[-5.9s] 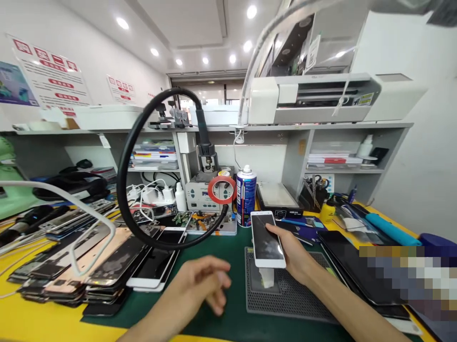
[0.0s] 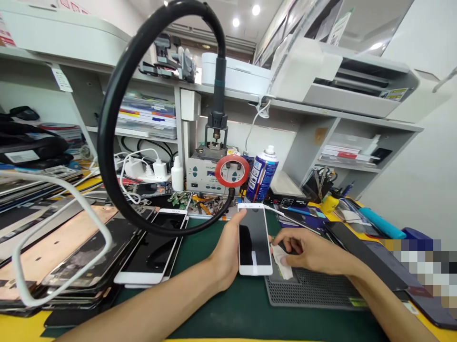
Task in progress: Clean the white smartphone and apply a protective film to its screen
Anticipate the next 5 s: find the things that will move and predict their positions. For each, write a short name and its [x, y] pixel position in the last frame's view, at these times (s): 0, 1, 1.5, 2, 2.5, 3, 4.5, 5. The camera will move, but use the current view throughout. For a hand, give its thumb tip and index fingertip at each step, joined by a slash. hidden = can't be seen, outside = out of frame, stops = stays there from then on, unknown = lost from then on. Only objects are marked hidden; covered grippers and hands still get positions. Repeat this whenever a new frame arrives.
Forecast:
white smartphone: [254, 239] [264, 257] [270, 267] [261, 232] [306, 212] [300, 179] [297, 190] [295, 192]
white cleaning cloth: [281, 261] [271, 226] [297, 237] [288, 252] stops
right hand: [281, 254]/[277, 249] [270, 223]/[271, 227] [293, 228]/[297, 234] [295, 212]/[278, 224] [297, 207]/[289, 209] [300, 172]/[290, 174] [298, 198]/[300, 194] [298, 200]/[296, 192]

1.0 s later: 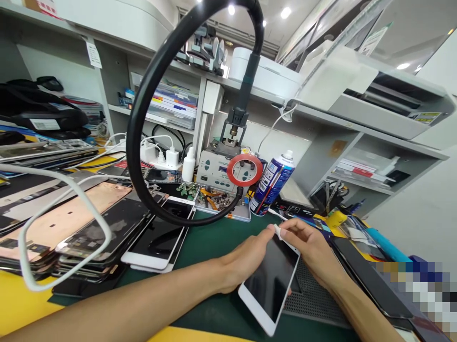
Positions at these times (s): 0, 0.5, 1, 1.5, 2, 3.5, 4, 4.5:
white smartphone: [272, 261] [277, 272] [273, 235] [317, 223] [313, 189] [309, 199] [306, 201] [309, 184]
white cleaning cloth: [278, 231] [304, 247] [292, 261] stops
right hand: [280, 228]/[280, 232] [304, 237]/[306, 244] [308, 221]/[288, 230] [308, 217]/[300, 217] [314, 182]/[303, 182] [308, 208]/[311, 203] [308, 209]/[307, 202] [304, 192]/[306, 187]

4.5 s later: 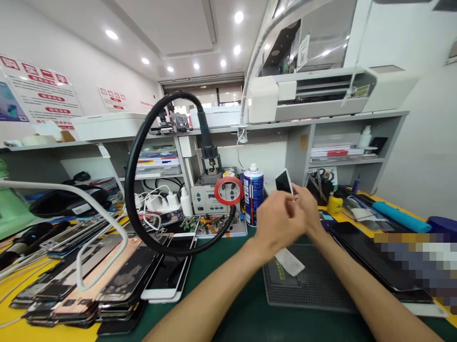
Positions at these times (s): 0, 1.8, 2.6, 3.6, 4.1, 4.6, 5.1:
white smartphone: [284, 184] hidden [283, 193] [285, 193] [283, 191] [286, 195] [289, 196]
left hand: [295, 208]/[292, 203] [280, 211]/[280, 203] [283, 216]/[274, 197] [286, 220]/[282, 207] [284, 217]/[275, 203] [285, 221]/[275, 202] [289, 226]/[280, 202]

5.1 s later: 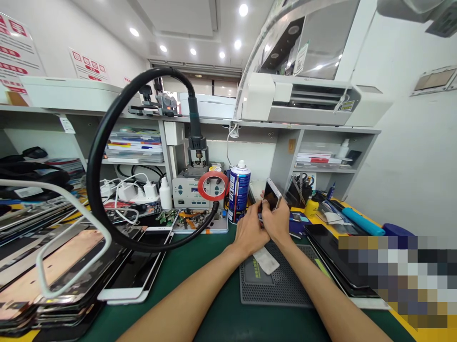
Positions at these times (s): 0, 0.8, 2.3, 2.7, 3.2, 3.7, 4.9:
white smartphone: [272, 196] [291, 193] [236, 243] [234, 246] [230, 244] [239, 255] [255, 264]
left hand: [269, 224]/[263, 200] [274, 226]/[275, 225] [240, 260]/[244, 254] [234, 233]/[241, 250] [229, 229]/[227, 232] [240, 240]/[237, 242] [227, 260]/[241, 258]
right hand: [265, 200]/[264, 192] [273, 192]/[283, 188] [232, 209]/[241, 225] [240, 203]/[236, 223] [247, 223]/[260, 239] [251, 248]/[252, 249] [247, 227]/[263, 233]

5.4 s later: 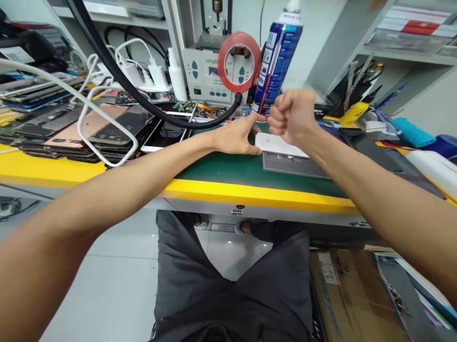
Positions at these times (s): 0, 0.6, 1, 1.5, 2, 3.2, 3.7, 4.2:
white smartphone: [280, 144] [265, 143] [278, 143] [279, 143] [276, 144] [268, 145] [281, 142] [280, 144]
left hand: [258, 154]/[268, 124] [255, 151]/[264, 121] [256, 152]/[265, 119] [259, 154]/[265, 121] [260, 154]/[264, 121] [261, 151]/[261, 143] [263, 151]/[263, 142] [264, 153]/[268, 140]
right hand: [272, 100]/[292, 107] [256, 121]/[276, 126] [306, 135]/[321, 134] [308, 110]/[325, 117] [278, 116]/[291, 116] [267, 128]/[282, 128] unknown

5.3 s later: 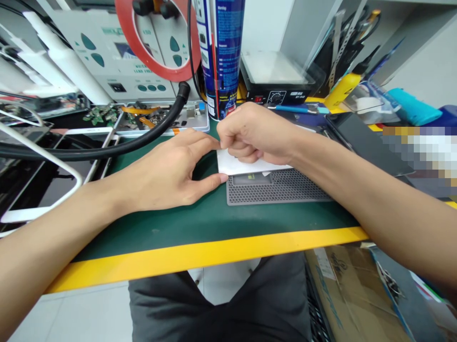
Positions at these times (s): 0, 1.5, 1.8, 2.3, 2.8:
right hand: [222, 146]/[246, 131] [232, 142]/[253, 116] [231, 141]/[252, 119] stops

